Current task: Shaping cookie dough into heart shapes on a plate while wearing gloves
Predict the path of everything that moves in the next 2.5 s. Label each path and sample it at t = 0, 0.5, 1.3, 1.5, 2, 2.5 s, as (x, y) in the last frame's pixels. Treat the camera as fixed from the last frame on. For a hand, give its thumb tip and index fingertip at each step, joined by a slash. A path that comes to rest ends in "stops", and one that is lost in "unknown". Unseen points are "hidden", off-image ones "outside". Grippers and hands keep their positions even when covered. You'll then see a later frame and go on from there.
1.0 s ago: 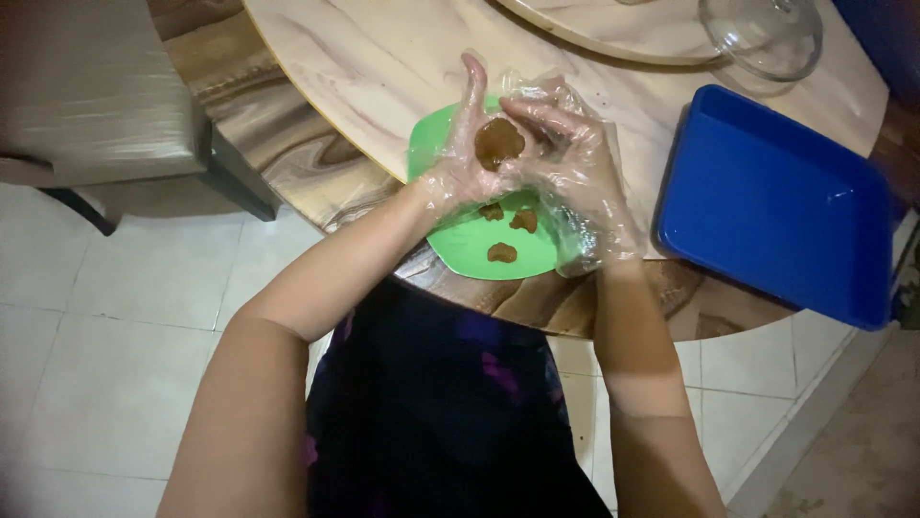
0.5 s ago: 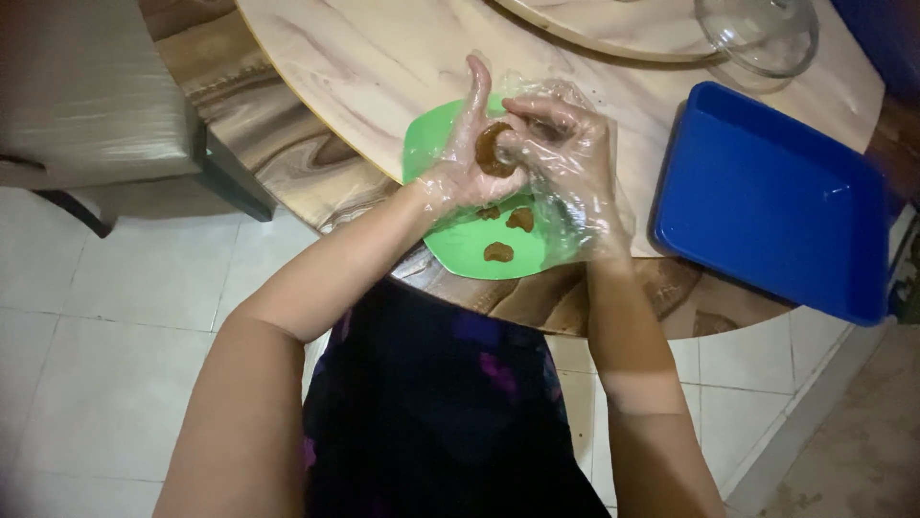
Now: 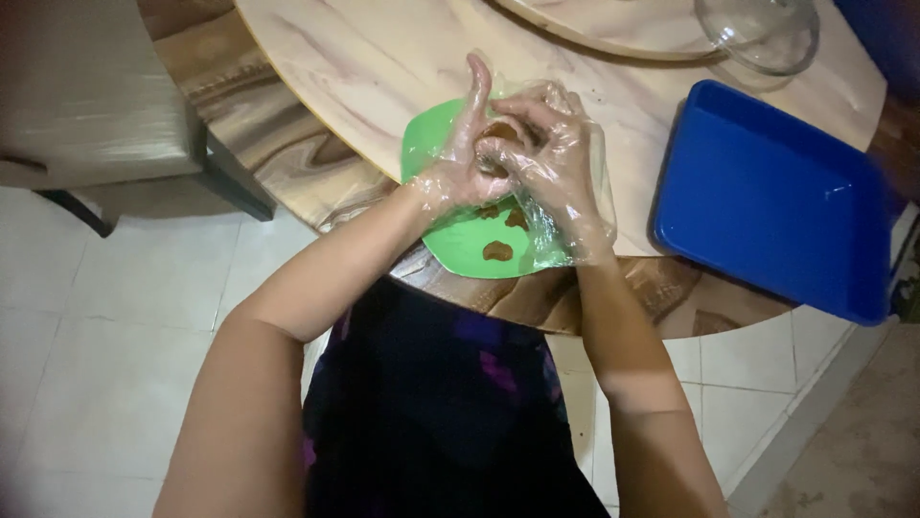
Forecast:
left hand: (474, 55)/(546, 105) (473, 52)/(535, 108) (471, 54)/(521, 115) (469, 53)/(531, 118) (472, 56)/(529, 113) (473, 55)/(550, 118)
right hand: (488, 141)/(491, 107) (487, 159)/(489, 108) (493, 130)/(487, 109) (498, 128)/(491, 110) (487, 128)/(489, 114) (505, 115)/(493, 109)

